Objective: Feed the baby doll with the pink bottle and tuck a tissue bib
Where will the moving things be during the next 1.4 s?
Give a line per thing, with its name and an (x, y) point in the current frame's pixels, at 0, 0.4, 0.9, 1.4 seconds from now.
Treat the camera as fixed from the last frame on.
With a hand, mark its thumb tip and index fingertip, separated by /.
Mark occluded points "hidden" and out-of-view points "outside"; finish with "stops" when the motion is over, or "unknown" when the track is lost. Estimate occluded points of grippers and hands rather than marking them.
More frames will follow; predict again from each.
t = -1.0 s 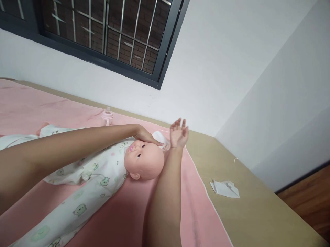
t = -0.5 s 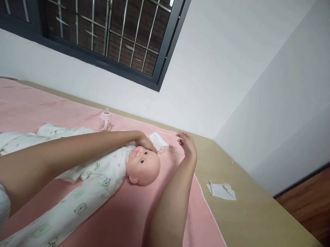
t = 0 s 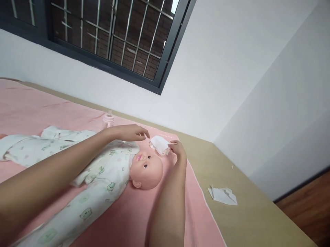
white tissue: (157, 141) (153, 137) (117, 135) (109, 128)
left hand: (143, 139)/(149, 139) (143, 135)/(152, 125) (130, 143)/(135, 137) (134, 132)/(136, 129)

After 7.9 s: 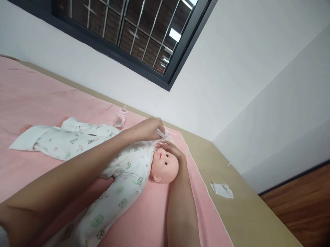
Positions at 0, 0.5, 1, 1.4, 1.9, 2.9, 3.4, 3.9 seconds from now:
white tissue: hidden (158, 126) (175, 139) (180, 139) (171, 140) (170, 142) stops
right hand: (162, 143)/(160, 141) (160, 129)/(161, 118) (180, 134)/(182, 131) (186, 135)/(185, 131) (176, 140)/(179, 137) (189, 148)/(188, 149) (183, 152)/(190, 151) (187, 150)/(191, 151)

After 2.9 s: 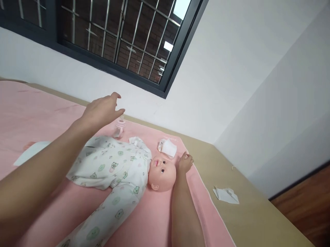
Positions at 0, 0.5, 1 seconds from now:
right hand: (187, 152)/(188, 154) (182, 157)/(190, 155) (186, 155)/(191, 155)

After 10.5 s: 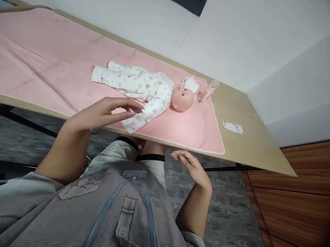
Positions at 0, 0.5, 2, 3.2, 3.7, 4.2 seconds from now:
pink baby bottle: (207, 92) (207, 92) (194, 77) (180, 82) (177, 85) (178, 84)
clear bottle cap: (214, 85) (214, 85) (215, 47) (196, 61) (191, 67) (192, 65)
left hand: (136, 114)/(142, 112) (153, 74)/(160, 74) (196, 59)/(199, 49) (176, 67)/(193, 62) (172, 69)/(184, 70) (171, 67)/(185, 66)
right hand: (181, 157)/(174, 154) (201, 142)/(197, 141) (204, 47)/(214, 41) (189, 63)/(191, 56) (186, 70)/(186, 60) (186, 70)/(187, 56)

